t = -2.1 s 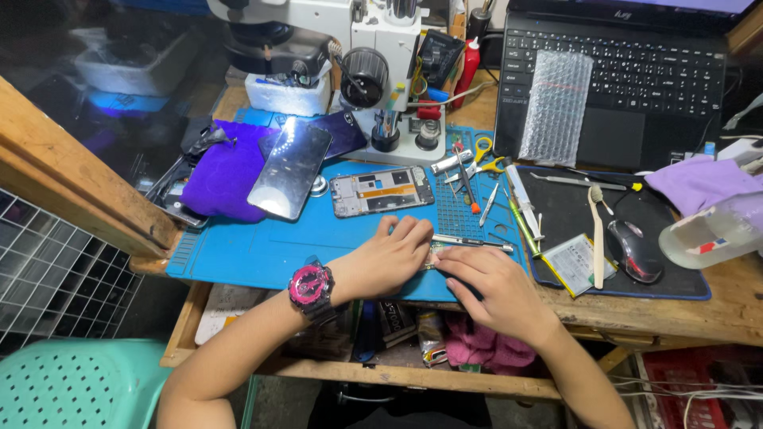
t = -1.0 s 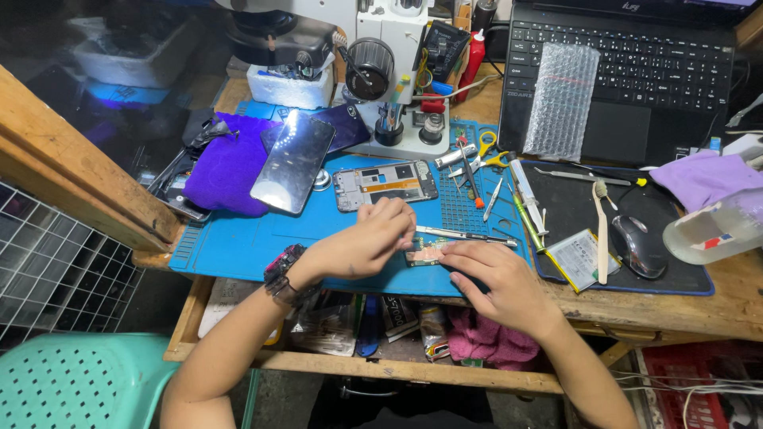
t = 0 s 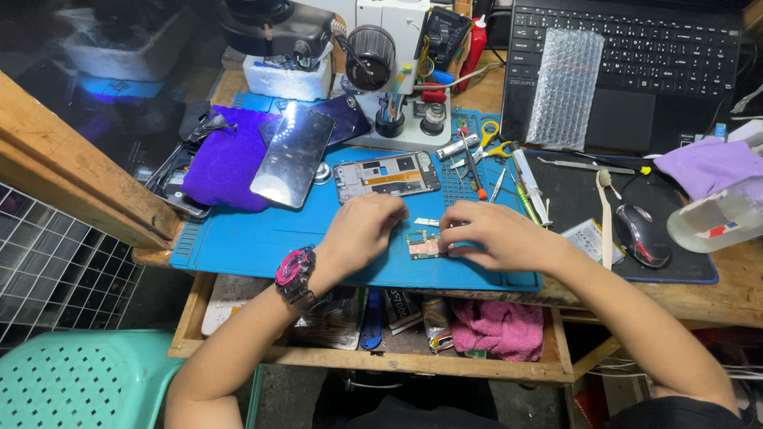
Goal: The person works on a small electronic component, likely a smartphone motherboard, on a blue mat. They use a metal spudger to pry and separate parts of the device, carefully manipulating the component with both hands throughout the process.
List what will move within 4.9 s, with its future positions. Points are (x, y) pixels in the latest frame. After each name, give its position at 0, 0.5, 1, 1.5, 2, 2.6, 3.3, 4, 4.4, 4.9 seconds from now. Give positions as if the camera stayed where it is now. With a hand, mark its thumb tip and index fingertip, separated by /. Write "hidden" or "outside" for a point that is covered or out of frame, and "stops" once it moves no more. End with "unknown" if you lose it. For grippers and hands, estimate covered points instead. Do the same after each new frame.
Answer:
left hand: (396, 219)/(402, 215) (398, 225)/(396, 216) (422, 264)/(420, 230) stops
right hand: (459, 260)/(447, 249) (451, 261)/(442, 253) (446, 261)/(443, 253) (455, 259)/(445, 252) (449, 262)/(442, 254) (453, 256)/(433, 253) (458, 260)/(438, 250) (481, 254)/(471, 242) (458, 262)/(448, 255) (447, 260)/(435, 255)

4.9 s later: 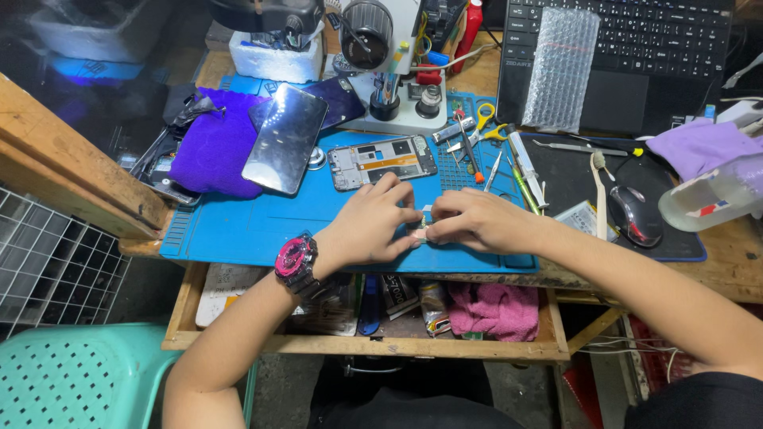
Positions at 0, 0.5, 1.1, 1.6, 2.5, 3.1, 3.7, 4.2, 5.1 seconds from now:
right hand: (443, 245)/(430, 240) (442, 242)/(423, 241) (444, 240)/(432, 238) (446, 249)/(437, 239) (451, 246)/(437, 239) (433, 250)/(426, 243) (429, 248)/(427, 237) (428, 248)/(425, 237) (453, 241)/(452, 235)

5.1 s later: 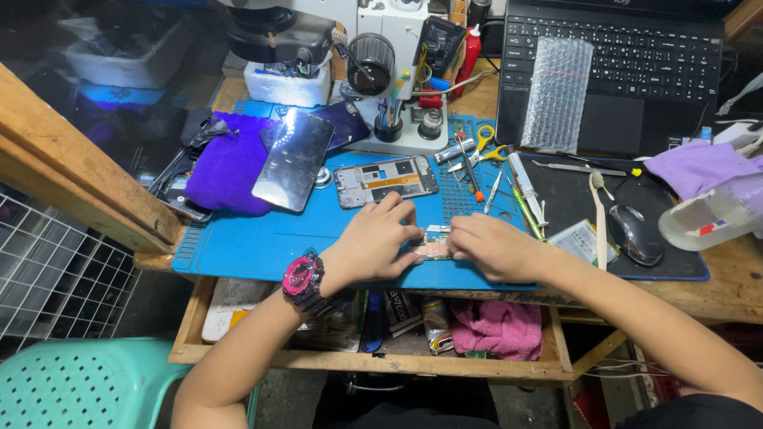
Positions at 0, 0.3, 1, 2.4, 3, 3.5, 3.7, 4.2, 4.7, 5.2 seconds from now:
right hand: (456, 258)/(455, 253) (491, 244)/(490, 236) (462, 265)/(451, 255) (452, 262)/(436, 255) (451, 264)/(439, 258) (455, 263)/(442, 256) (455, 265)/(437, 259) (452, 263)/(446, 255) (464, 265)/(443, 259) (465, 266)/(447, 259)

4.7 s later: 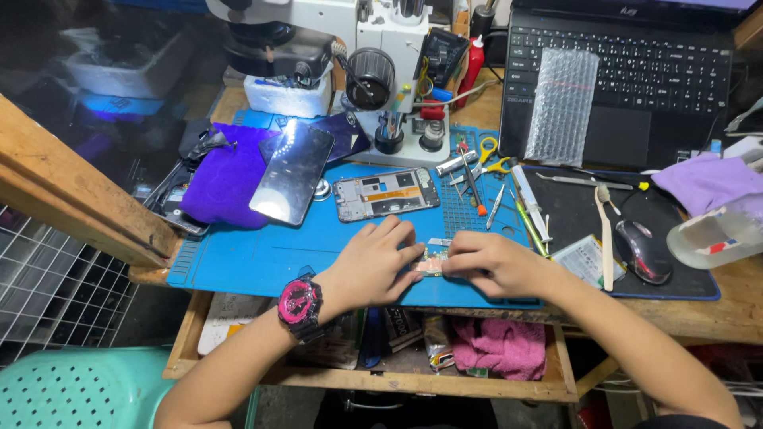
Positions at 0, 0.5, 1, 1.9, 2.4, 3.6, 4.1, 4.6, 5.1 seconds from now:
left hand: (417, 278)/(420, 252) (416, 279)/(422, 250) (403, 290)/(431, 262) (406, 288)/(433, 261) (406, 288)/(433, 262) (402, 285)/(431, 258) (401, 287)/(428, 261) stops
right hand: (465, 278)/(444, 271) (466, 278)/(449, 271) (462, 283)/(447, 276) (457, 289)/(440, 279) (458, 281)/(442, 271) (455, 278)/(440, 265) (461, 257)/(459, 255) (460, 274)/(441, 264) (460, 282)/(445, 275)

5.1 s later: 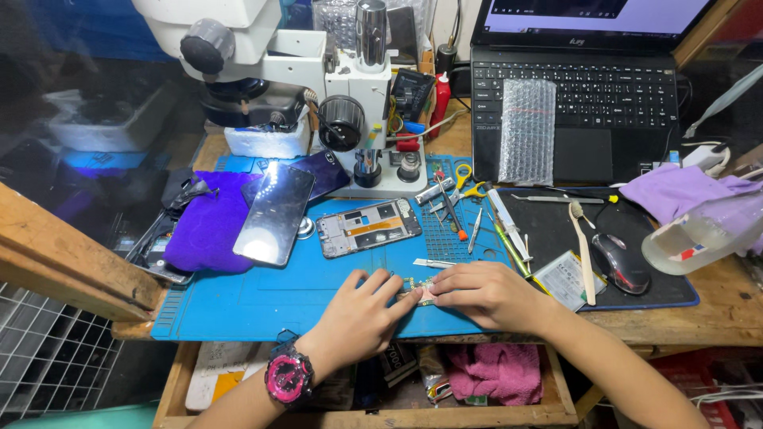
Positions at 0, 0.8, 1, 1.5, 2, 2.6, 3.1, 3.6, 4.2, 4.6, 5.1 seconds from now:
right hand: (452, 307)/(436, 301) (451, 295)/(458, 288) (451, 295)/(456, 287) (447, 312)/(439, 304) (449, 311)/(443, 303) (448, 308)/(442, 299) (443, 309)/(437, 298) (436, 307)/(434, 297) (434, 304)/(433, 296) (434, 305)/(436, 296) (437, 304)/(440, 298)

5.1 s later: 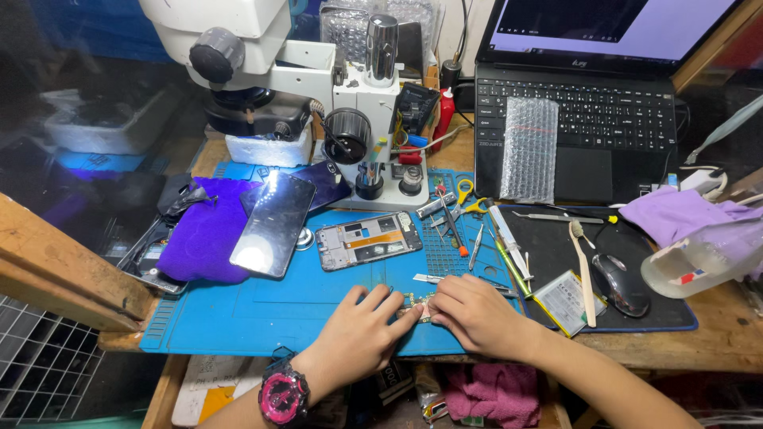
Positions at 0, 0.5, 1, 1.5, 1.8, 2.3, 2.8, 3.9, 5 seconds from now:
left hand: (395, 339)/(419, 305) (395, 336)/(418, 306) (392, 337)/(415, 305) (387, 338)/(413, 305) (388, 337)/(413, 306) (390, 336)/(411, 305) (389, 337)/(411, 304) (397, 336)/(415, 305) (409, 370)/(424, 311)

